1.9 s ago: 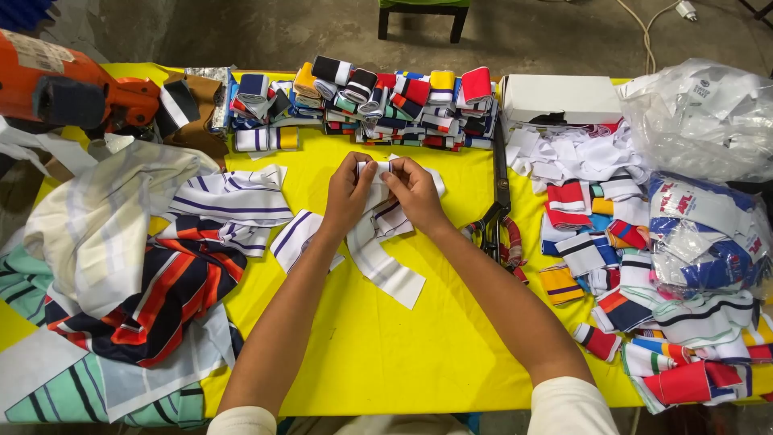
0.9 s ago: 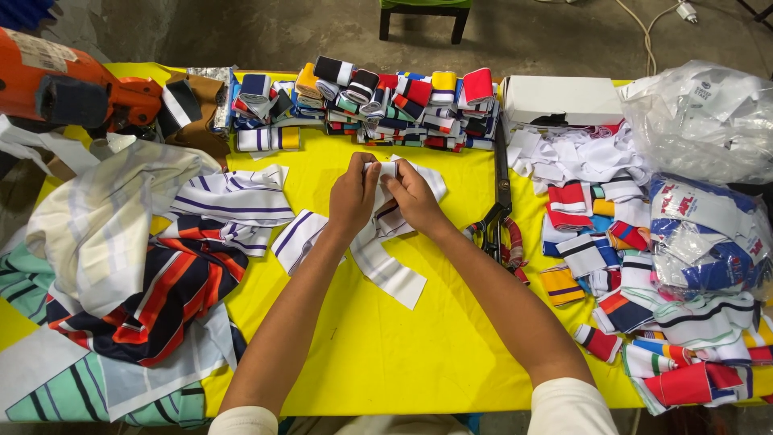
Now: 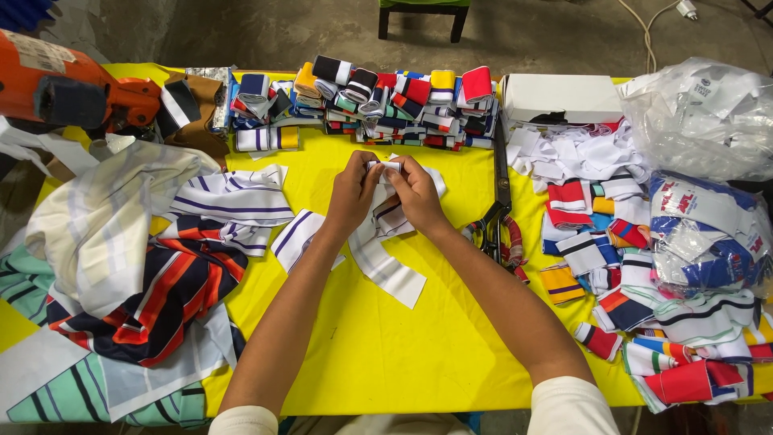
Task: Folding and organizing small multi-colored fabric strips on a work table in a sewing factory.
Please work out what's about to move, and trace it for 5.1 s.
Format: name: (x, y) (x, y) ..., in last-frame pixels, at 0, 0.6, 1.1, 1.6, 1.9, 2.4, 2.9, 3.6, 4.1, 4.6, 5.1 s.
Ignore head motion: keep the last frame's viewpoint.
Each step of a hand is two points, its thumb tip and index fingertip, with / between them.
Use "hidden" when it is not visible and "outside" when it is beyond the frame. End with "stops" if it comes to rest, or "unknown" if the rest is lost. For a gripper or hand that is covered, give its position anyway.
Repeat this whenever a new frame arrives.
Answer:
white fabric strip with purple stripes: (366, 232) (365, 232) (366, 238) (364, 229) (364, 227) (362, 224) (366, 219) (379, 209) (383, 207) (383, 206) (387, 200)
left hand: (381, 166)/(380, 159) (380, 166)/(379, 159) (379, 169)/(381, 162) (377, 166)/(376, 159) (377, 165)/(377, 159) (377, 171)/(377, 162) (369, 170)/(380, 163) (385, 158)/(388, 148) stops
right hand: (390, 168)/(385, 168) (390, 167)/(386, 162) (383, 175)/(379, 154) (384, 172)/(381, 172) (383, 173)/(379, 171) (384, 173)/(381, 168) (404, 168)/(390, 163) (393, 162)/(391, 156) (404, 156)/(396, 139) (399, 158)/(393, 152) (403, 158)/(398, 148)

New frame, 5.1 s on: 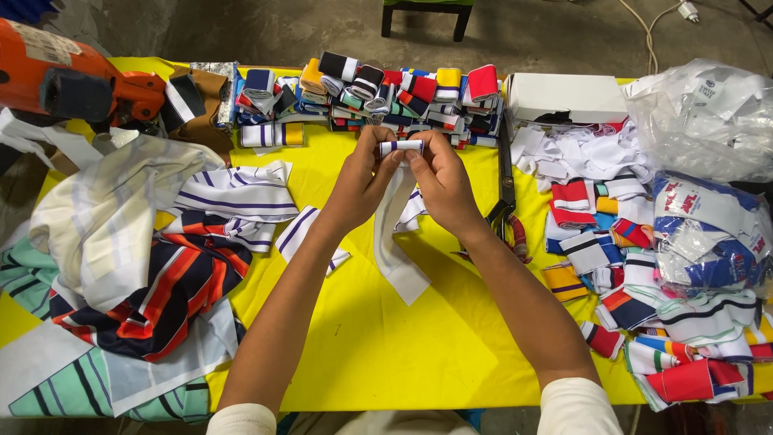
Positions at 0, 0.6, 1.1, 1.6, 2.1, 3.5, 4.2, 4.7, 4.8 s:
white fabric strip with purple stripes: (394, 197) (397, 193) (407, 198) (401, 190) (403, 188) (402, 182) stops
left hand: (398, 155)/(395, 144) (397, 157)/(398, 140) (380, 164)/(399, 150) (399, 154)/(399, 143) (402, 155)/(402, 145) (404, 155)/(400, 141) (392, 157)/(401, 136) (379, 140)/(400, 136) (394, 153)/(400, 153)
right hand: (411, 156)/(406, 145) (408, 165)/(407, 143) (429, 152)/(414, 147) (410, 158)/(408, 146) (416, 152)/(408, 149) (410, 154)/(405, 140) stops

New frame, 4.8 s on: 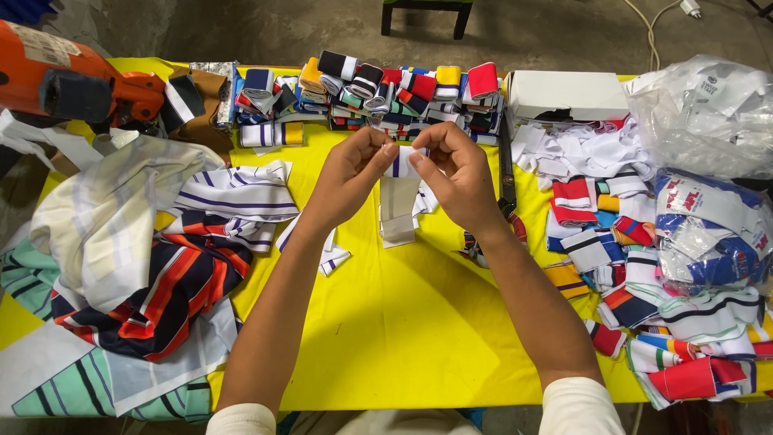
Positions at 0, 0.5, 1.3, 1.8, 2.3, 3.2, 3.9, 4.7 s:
white fabric strip with purple stripes: (400, 176) (400, 168) (395, 166) (393, 164) (403, 159) (405, 170) (401, 153) (393, 144)
left hand: (393, 152)/(399, 152) (396, 150)/(400, 145) (393, 153)/(398, 140) (386, 150)/(390, 135) (396, 160)/(397, 136) (375, 159)/(400, 144) (391, 149)/(396, 138) (390, 149)/(389, 137)
right hand: (413, 157)/(412, 145) (411, 155)/(408, 146) (399, 166)/(397, 150) (397, 168)/(390, 149) (413, 161)/(407, 141) (430, 140)/(413, 132) (401, 155)/(405, 132) (392, 157)/(389, 144)

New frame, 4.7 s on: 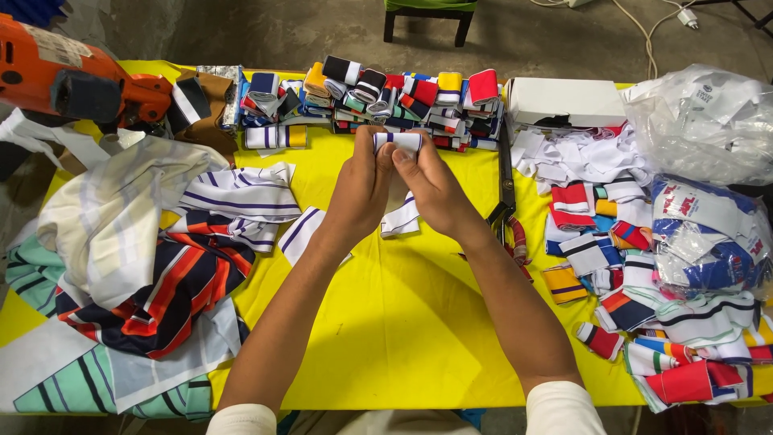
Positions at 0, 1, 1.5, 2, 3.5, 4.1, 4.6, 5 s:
white fabric strip with purple stripes: (397, 144) (402, 156) (408, 164) (402, 148) (406, 152) (402, 157) (395, 152) (397, 153)
left hand: (395, 149)/(393, 137) (389, 150)/(394, 128) (400, 156)/(407, 148) (397, 150)/(399, 137) (391, 152)/(396, 128) (395, 146)/(404, 141) (392, 142)/(387, 139) (394, 141)/(391, 143)
right hand: (396, 156)/(393, 144) (414, 156)/(407, 130) (414, 156)/(412, 141) (409, 150)/(407, 139) (420, 150)/(415, 129) (399, 156)/(401, 138) (392, 162)/(389, 151) (393, 160)/(387, 156)

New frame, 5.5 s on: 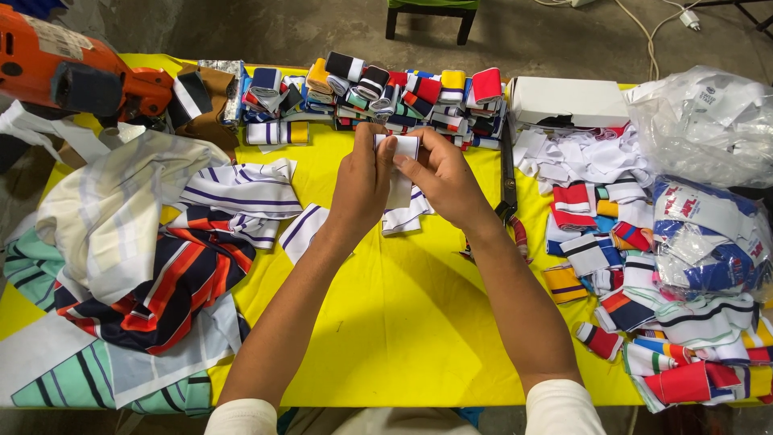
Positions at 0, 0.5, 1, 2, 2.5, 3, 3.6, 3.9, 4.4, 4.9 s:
left hand: (397, 145)/(392, 137) (399, 152)/(399, 134) (388, 154)/(398, 130) (397, 148)/(398, 140) (393, 141)/(389, 138) (383, 130)/(387, 136) (393, 149)/(391, 131) (398, 149)/(392, 132) (393, 142)/(387, 133) (387, 139)/(383, 131)
right hand: (396, 160)/(391, 145) (405, 156)/(401, 135) (425, 148)/(412, 130) (402, 145)/(402, 127) (399, 155)/(396, 152) (394, 167)/(392, 146) (409, 150)/(400, 126) (404, 148)/(402, 132) (396, 157)/(393, 143) (390, 162)/(385, 150)

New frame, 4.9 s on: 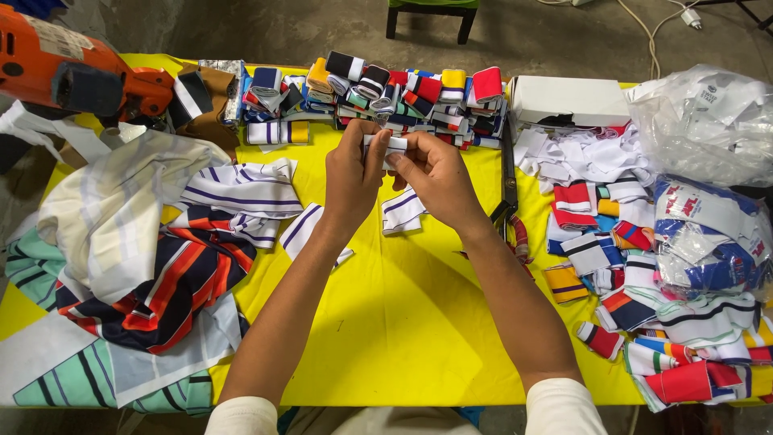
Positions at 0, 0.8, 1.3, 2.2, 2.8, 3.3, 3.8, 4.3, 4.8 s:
white fabric strip with purple stripes: (389, 143) (393, 141) (397, 140) (418, 142) (339, 138) (287, 133) (291, 121) stops
white fabric strip with purple stripes: (405, 209) (405, 209) (405, 209) (405, 209) (405, 209) (403, 199) (406, 186) (381, 170) (356, 136)
left hand: (389, 138)/(384, 130) (386, 137)/(392, 133) (390, 140)/(394, 136) (396, 150)/(394, 150) (406, 197)/(403, 196) (409, 209)/(403, 201) (413, 194)/(414, 180) (351, 169)/(359, 168) (306, 149)/(305, 143)
right hand: (391, 161)/(387, 148) (396, 153)/(395, 140) (396, 147)/(390, 133) (428, 150)/(430, 140) (347, 138)/(352, 129) (301, 128)/(319, 117) (414, 164)/(421, 152) (388, 194)/(390, 190) (449, 158)/(445, 151)

